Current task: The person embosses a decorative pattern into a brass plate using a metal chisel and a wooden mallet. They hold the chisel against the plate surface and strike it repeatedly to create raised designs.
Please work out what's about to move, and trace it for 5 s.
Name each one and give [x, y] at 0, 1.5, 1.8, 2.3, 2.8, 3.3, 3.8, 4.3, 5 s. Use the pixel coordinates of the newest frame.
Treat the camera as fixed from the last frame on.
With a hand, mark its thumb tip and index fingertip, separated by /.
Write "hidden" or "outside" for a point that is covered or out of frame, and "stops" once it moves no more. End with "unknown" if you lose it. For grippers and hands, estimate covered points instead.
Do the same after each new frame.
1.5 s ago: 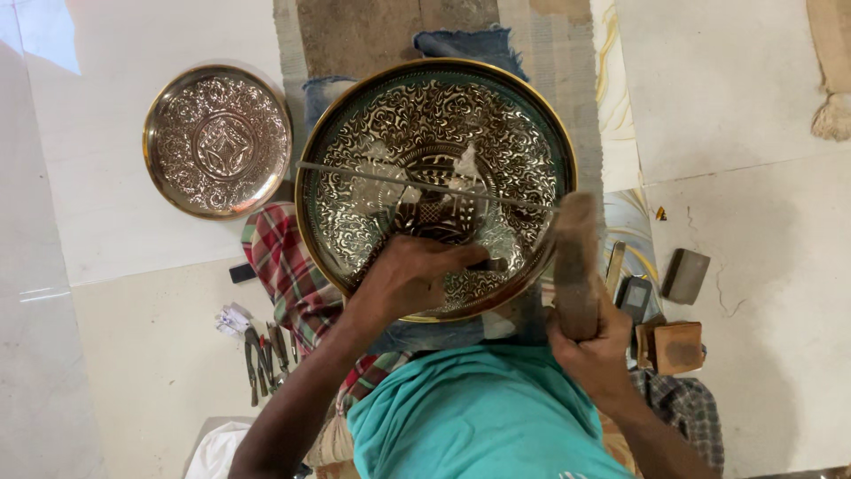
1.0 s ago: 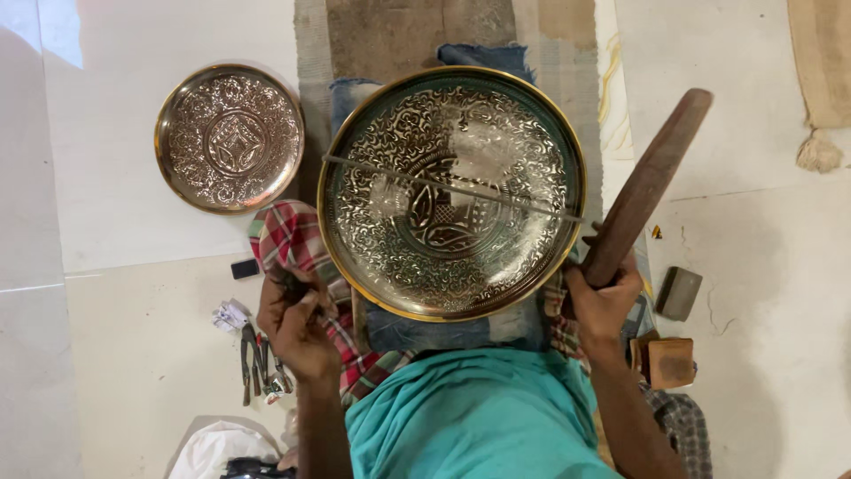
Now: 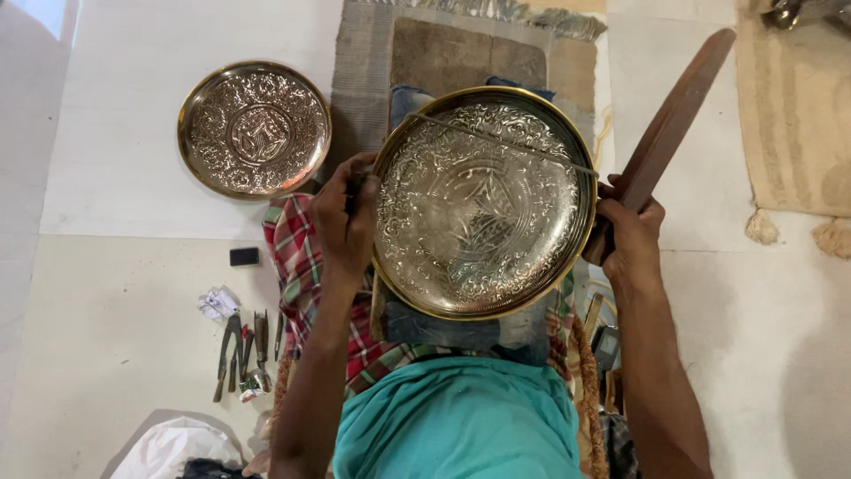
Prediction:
long wooden mallet: [661, 144] [663, 91] [516, 47] [489, 59] [661, 113] [624, 267] [504, 272] [527, 208] [459, 236]
small metal chisel: [352, 194] [350, 221] [358, 248] [362, 243] [307, 260] [427, 254] [440, 269] [450, 269] [448, 271]
left hand: [367, 177]/[369, 159] [378, 211]/[373, 211] [394, 236]/[391, 232] [404, 231]/[390, 223] [327, 242]/[331, 259] [422, 265]/[435, 246] [416, 286]/[443, 256] [421, 286]/[446, 257] [423, 283]/[442, 263]
right hand: [599, 194]/[610, 173] [601, 172]/[599, 144] [541, 75]/[512, 74] [531, 90]/[500, 87] [628, 166]/[627, 155] [552, 331]/[566, 313] [522, 338]/[530, 313] [538, 308]/[545, 278] [547, 314]/[544, 274]

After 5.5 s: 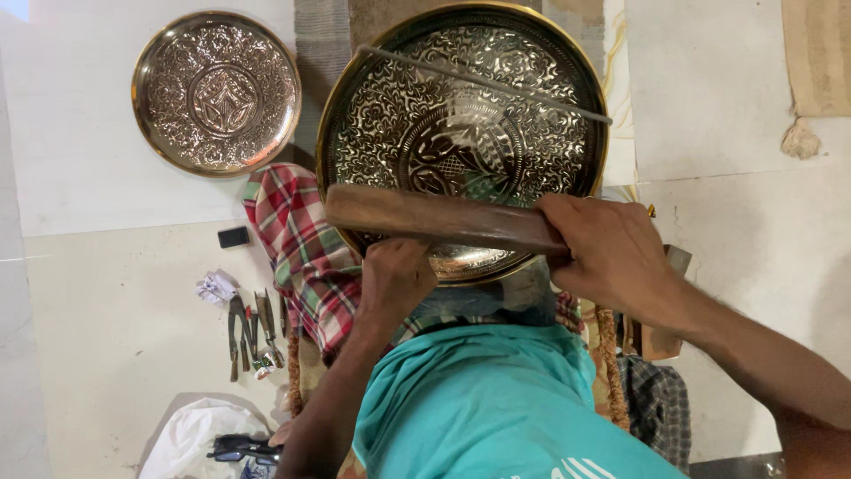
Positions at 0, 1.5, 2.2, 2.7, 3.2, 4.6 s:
long wooden mallet: [445, 220] [450, 210] [472, 187] [440, 203] [427, 197] [444, 211]
small metal chisel: hidden hidden [449, 222] [436, 232] [435, 233] hidden
left hand: [419, 250]/[431, 230] [417, 253]/[438, 233] [419, 243]/[437, 225] [418, 246]/[431, 222] [420, 246]/[437, 219] [421, 244]/[442, 217]
right hand: [556, 265]/[549, 218] [545, 265]/[543, 217] [540, 262]/[534, 226] [550, 258]/[545, 215] [534, 244]/[528, 199] [545, 263]/[537, 215]

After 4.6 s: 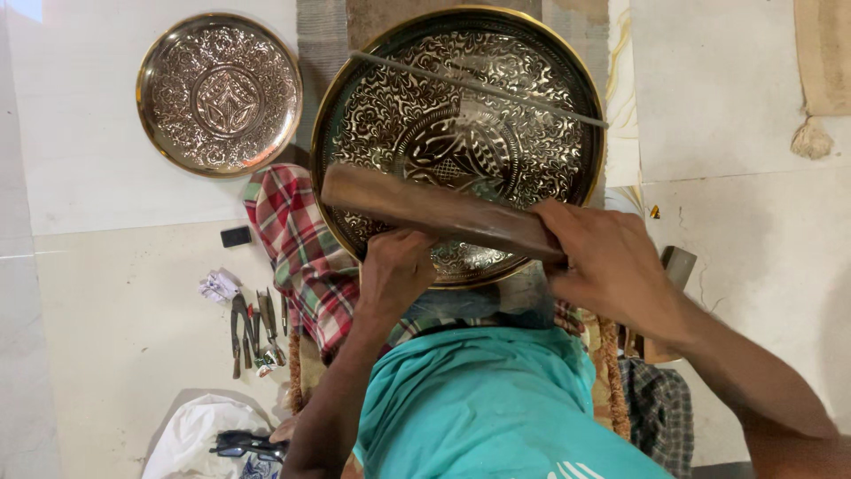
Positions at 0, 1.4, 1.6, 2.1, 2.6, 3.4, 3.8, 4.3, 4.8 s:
long wooden mallet: [444, 213] [471, 184] [468, 196] [503, 179] [464, 219] [472, 198] [556, 203] [553, 270] [510, 222]
small metal chisel: hidden [459, 228] [454, 233] [464, 231] [442, 240] [456, 236] [432, 212] [489, 255] [485, 247]
left hand: [421, 245]/[443, 219] [421, 247]/[445, 221] [420, 249]/[446, 221] [421, 256]/[453, 220] [422, 257]/[445, 232] [422, 249]/[447, 225] [430, 225]/[445, 199] [441, 249]/[498, 239] [439, 249]/[501, 229]
right hand: [545, 267]/[538, 219] [541, 270]/[543, 221] [540, 273]/[543, 232] [543, 267]/[551, 227] [547, 283]/[551, 241] [544, 273]/[547, 232] [513, 296]/[532, 276] [516, 336]/[540, 315] [539, 304]/[555, 278]

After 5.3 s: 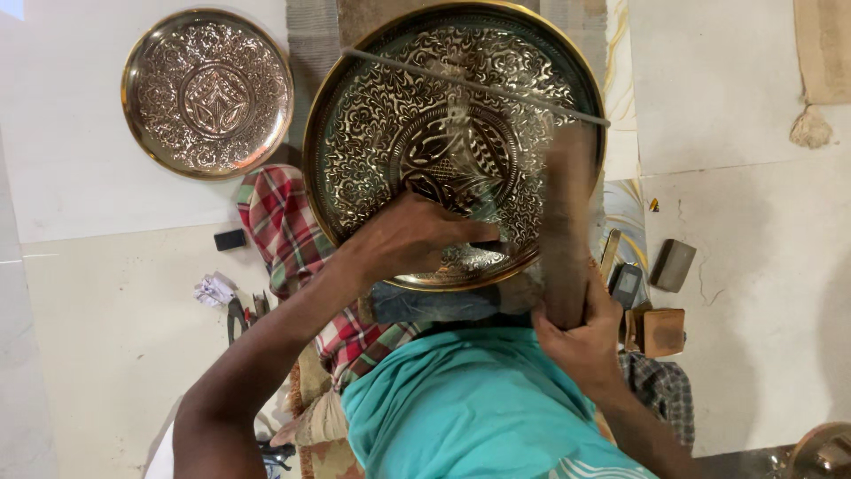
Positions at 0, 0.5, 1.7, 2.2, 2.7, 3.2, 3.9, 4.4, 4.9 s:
long wooden mallet: [566, 226] [571, 240] [587, 261] [621, 256] [704, 232] [722, 110] [650, 199] [498, 193] [428, 206]
small metal chisel: [489, 246] [488, 247] [489, 256] [489, 256] [396, 226] [344, 222] [389, 218] [415, 247] [415, 246]
left hand: [436, 249]/[498, 230] [437, 246]/[497, 230] [436, 255]/[495, 245] [433, 256]/[493, 243] [401, 209]/[413, 201] [352, 204]/[343, 198] [406, 232]/[409, 221] [395, 255]/[410, 232] [393, 259]/[402, 236]
right hand: [537, 302]/[557, 275] [532, 310]/[558, 279] [522, 318]/[547, 284] [530, 311]/[547, 296] [548, 286]/[574, 272] [580, 205]/[607, 188] [553, 266]/[569, 252] [524, 275]/[541, 248] [525, 276]/[515, 219]

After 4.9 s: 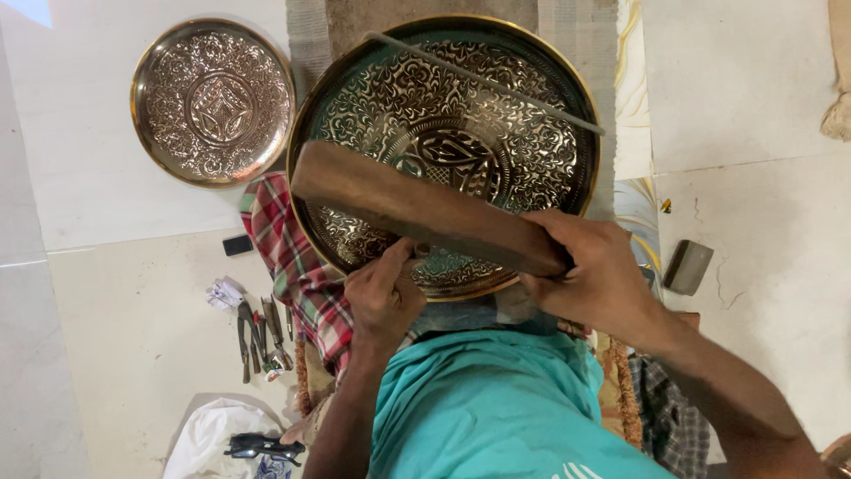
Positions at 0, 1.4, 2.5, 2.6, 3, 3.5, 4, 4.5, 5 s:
long wooden mallet: [429, 210] [408, 206] [412, 242] [412, 246] [425, 228] [418, 231] [387, 227] [386, 228] [393, 216]
left hand: [397, 262]/[405, 239] [398, 268]/[409, 252] [401, 273]/[405, 274] [402, 274]/[406, 275] [401, 266]/[412, 252] [398, 260]/[412, 241] [399, 264]/[411, 247] [401, 266]/[414, 243] [401, 259]/[413, 231]
right hand: [528, 280]/[518, 222] [516, 281]/[515, 231] [535, 294]/[529, 245] [519, 300]/[515, 255] [527, 297]/[516, 246] [543, 278]/[527, 216] [521, 267]/[508, 221] [516, 264]/[508, 221] [519, 271]/[515, 221]

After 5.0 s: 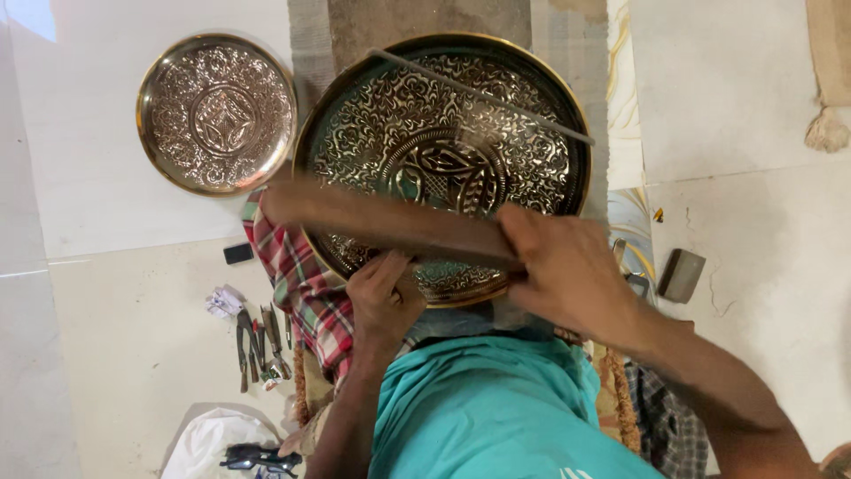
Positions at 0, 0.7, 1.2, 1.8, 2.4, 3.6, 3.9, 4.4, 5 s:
long wooden mallet: [394, 225] [533, 203] [463, 204] [472, 188] [444, 221] [456, 216] [501, 194] [485, 222] [524, 196]
small metal chisel: hidden [430, 236] [441, 242] [450, 241] [428, 252] [441, 246] [464, 242] [459, 246] [474, 240]
left hand: [400, 268]/[413, 239] [402, 244]/[424, 219] [403, 253]/[432, 228] [409, 255]/[440, 227] [414, 258]/[438, 228] [418, 257]/[452, 227] [420, 259]/[454, 227] [426, 257]/[454, 238] [429, 255]/[458, 227]
right hand: [517, 279]/[512, 229] [506, 318]/[519, 288] [531, 290]/[533, 250] [530, 279]/[536, 241] [552, 286]/[546, 242] [545, 290]/[539, 242] [545, 272]/[555, 243] [557, 297]/[559, 252] [553, 283]/[561, 242]

